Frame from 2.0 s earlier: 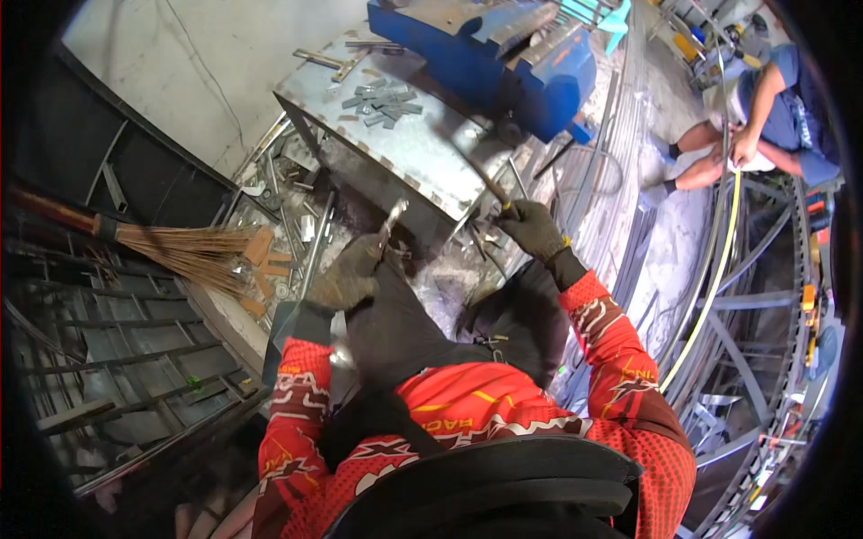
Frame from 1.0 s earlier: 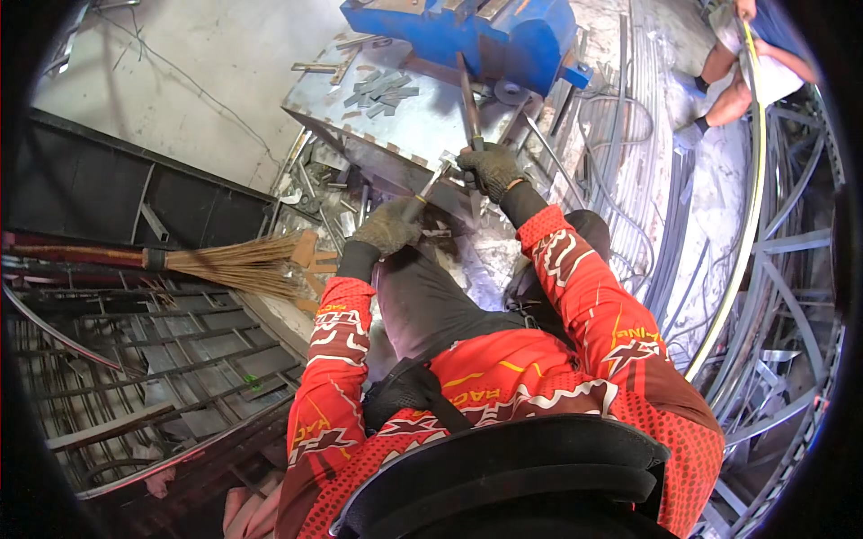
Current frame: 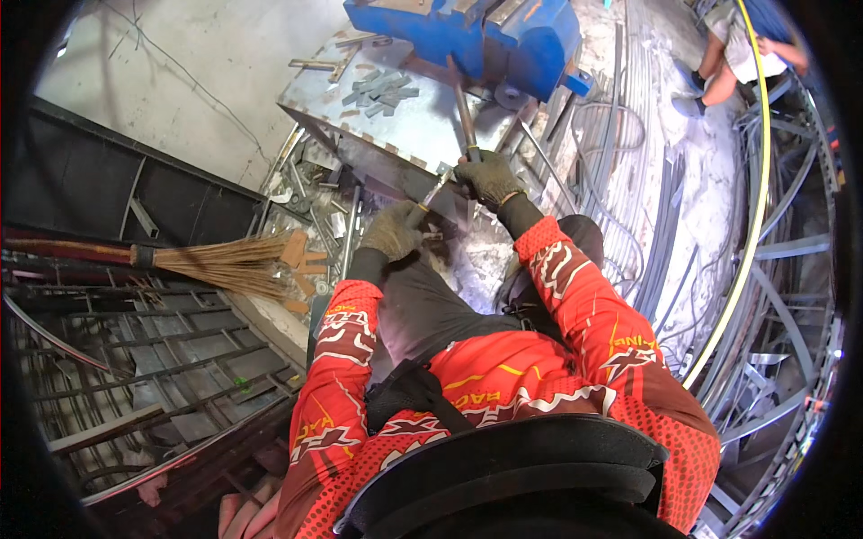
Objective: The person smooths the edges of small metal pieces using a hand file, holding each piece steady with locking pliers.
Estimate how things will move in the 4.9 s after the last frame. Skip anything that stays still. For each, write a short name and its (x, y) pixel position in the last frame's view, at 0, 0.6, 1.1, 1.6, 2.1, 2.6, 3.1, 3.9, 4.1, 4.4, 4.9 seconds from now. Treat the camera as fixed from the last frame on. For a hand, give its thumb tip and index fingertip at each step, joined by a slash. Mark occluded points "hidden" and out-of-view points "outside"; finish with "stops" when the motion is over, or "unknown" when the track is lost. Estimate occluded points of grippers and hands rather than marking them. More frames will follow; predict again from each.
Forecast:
hand file: (464, 113) (492, 139) (485, 180) (487, 187) (495, 188) (485, 204) (487, 196) (484, 187) (459, 190) (448, 178) (486, 183)
locking pliers: (427, 201) (418, 206) (414, 206) (416, 204) (426, 207) (427, 208) (437, 214) (452, 209) (438, 217) (425, 208) (409, 190)
small flat metal piece: (446, 171) (445, 178) (438, 178) (439, 178) (457, 188) (459, 192) (472, 202) hidden hidden hidden hidden
left hand: (418, 235)/(418, 210) (403, 232)/(407, 212) (405, 233)/(401, 216) (405, 234)/(404, 217) (411, 229)/(409, 218) (408, 225)/(409, 216) (417, 227)/(417, 220) (433, 219)/(428, 216) (411, 230)/(412, 223) (412, 220)/(413, 210) (400, 208)/(398, 200)
right hand: (459, 164)/(462, 172) (495, 205)/(498, 206) (493, 239)/(497, 239) (493, 246)/(498, 246) (518, 238)/(524, 223) (523, 242)/(524, 231) (523, 239)/(522, 237) (518, 224)/(519, 217) (495, 217)/(499, 216) (496, 214)/(498, 208) (489, 236)/(490, 231)

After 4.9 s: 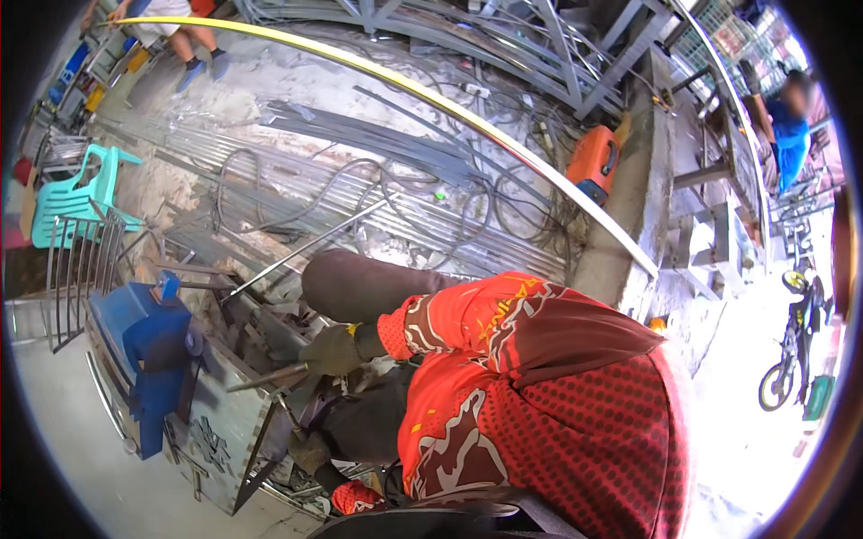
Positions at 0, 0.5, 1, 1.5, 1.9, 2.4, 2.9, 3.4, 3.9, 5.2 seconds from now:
hand file: (270, 377) (292, 354) (264, 363) (283, 373) (279, 394) (279, 405) (281, 385) (287, 372) (284, 373) (283, 382)
locking pliers: (294, 424) (311, 421) (307, 407) (309, 411) (308, 408) stops
left hand: (310, 433)/(305, 433) (322, 436)/(317, 432) (322, 426)/(319, 424) stops
right hand: (317, 375)/(316, 368) (331, 346)/(333, 340) (301, 342)/(312, 340) (306, 345)/(311, 338) (283, 358)/(285, 348) (281, 368)/(283, 359) (291, 353)/(296, 345) (301, 339)/(304, 331) (295, 345)/(301, 335) (283, 349)/(290, 338)

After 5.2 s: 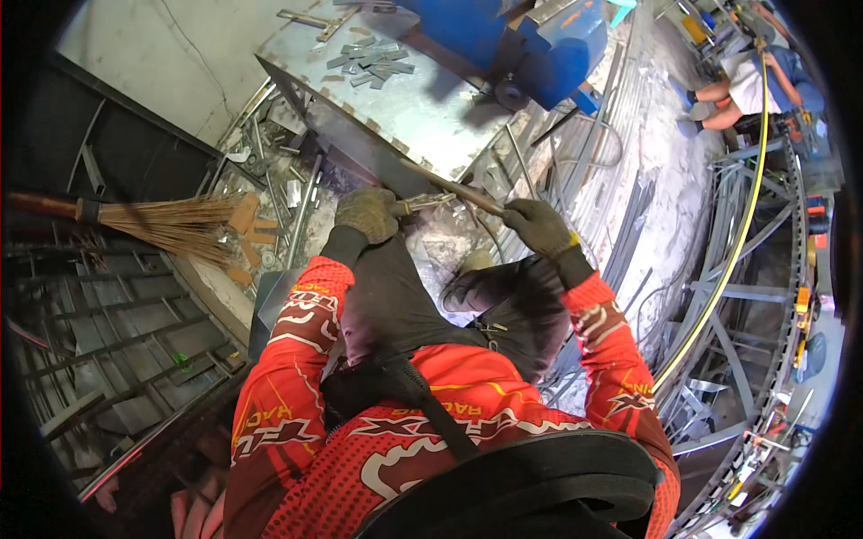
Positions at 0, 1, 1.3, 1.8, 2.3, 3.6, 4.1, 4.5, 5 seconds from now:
hand file: (456, 190) (460, 175) (438, 164) (449, 185) (463, 180) (489, 154) (469, 174) (421, 166) (509, 197)
locking pliers: (418, 203) (419, 203) (420, 202) (418, 203) (410, 199) (401, 194) (409, 201) (417, 201) (406, 201)
small flat metal piece: (456, 198) (456, 195) (458, 198) (457, 199) (449, 194) (439, 185) (448, 193) (456, 194) (441, 193)
right hand: (503, 210)/(503, 214) (495, 219)/(494, 223) (481, 204)/(481, 205) (488, 212)/(491, 212) (502, 222)/(499, 226) (507, 208)/(499, 209) (506, 219)/(500, 221) (470, 191)/(471, 193) (525, 247)/(515, 257)

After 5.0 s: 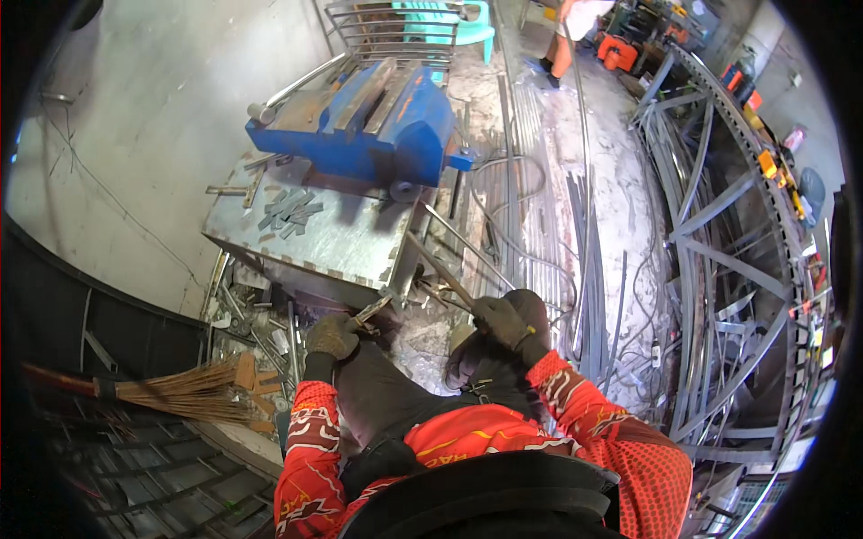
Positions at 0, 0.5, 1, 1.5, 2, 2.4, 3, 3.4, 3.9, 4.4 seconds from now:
hand file: (442, 272) (452, 278) (439, 280) (399, 280) (391, 277) (399, 267) (391, 284) (380, 291) (385, 295) (389, 306)
locking pliers: (364, 315) (362, 309) (358, 326) (361, 323) (347, 305) (351, 297) (357, 308) (356, 317) stops
small flat metal piece: (388, 296) (359, 276) (375, 288) (374, 291) (364, 277) (368, 274) (370, 284) (369, 286) (367, 288) (362, 292)
left hand: (354, 330)/(350, 326) (384, 340)/(383, 339) (369, 352)/(367, 335) (367, 342)/(364, 338) (354, 340)/(347, 323) (355, 316)/(338, 309) (355, 325)/(346, 327) (360, 332)/(350, 336) stops
right hand: (475, 305)/(474, 317) (470, 317)/(469, 315) (466, 321)/(468, 320) (436, 321)/(439, 331) (427, 318)/(423, 321) (431, 309)/(433, 320) (416, 326)/(422, 337) (408, 340)/(407, 329) (410, 331)/(415, 328) (420, 342)/(425, 338)

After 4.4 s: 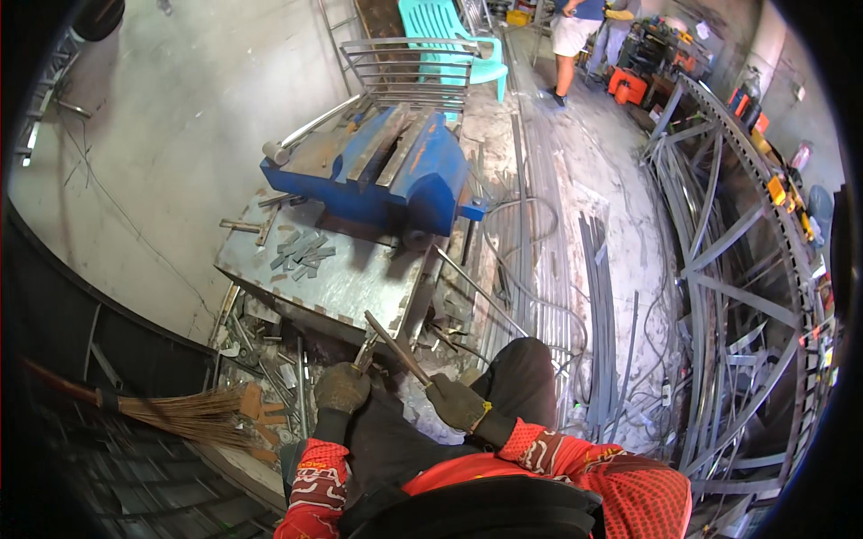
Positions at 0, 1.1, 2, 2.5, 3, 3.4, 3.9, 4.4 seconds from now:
hand file: (399, 352) (400, 355) (379, 310) (372, 318) (375, 327) (399, 359) (391, 358) (382, 345)
right hand: (428, 388)/(433, 384) (428, 391)/(432, 386) (407, 354)/(410, 349) (399, 353)/(402, 349) (401, 364)/(406, 356) (430, 398)/(432, 393) (422, 394)/(424, 392) (415, 382)/(416, 384)

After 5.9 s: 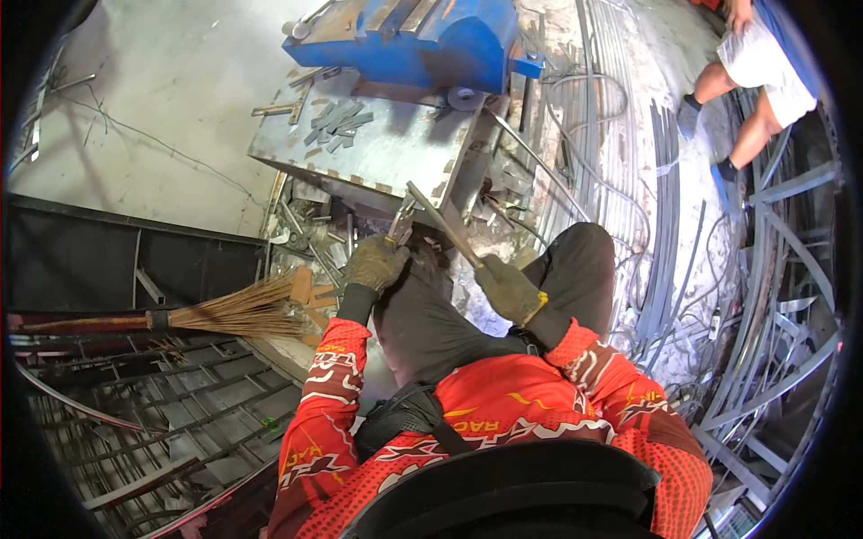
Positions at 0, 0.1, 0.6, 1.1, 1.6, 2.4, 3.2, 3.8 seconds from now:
hand file: (446, 226) (431, 207) (455, 230) (446, 185) (493, 230) (471, 236) (492, 233) (483, 214)
locking pliers: (399, 226) (401, 226) (409, 227) (403, 237) (408, 254) (406, 249) (439, 230) (435, 230)
small flat metal piece: (410, 199) (412, 199) (419, 201) (425, 206) (418, 201) (425, 213) (461, 212) hidden
left hand: (406, 248)/(391, 247) (407, 249)/(393, 250) (411, 248)/(397, 248) (413, 250)/(397, 251) (410, 242)/(428, 250) (416, 248)/(412, 230) (423, 239)/(428, 222) (431, 242)/(419, 237)
right hand: (479, 275)/(484, 270) (460, 251)/(467, 250) (485, 275)/(490, 267) (479, 231)/(482, 236) (514, 284)/(510, 285) (499, 286)/(501, 293) (513, 278)/(510, 285) (511, 263)/(512, 248)

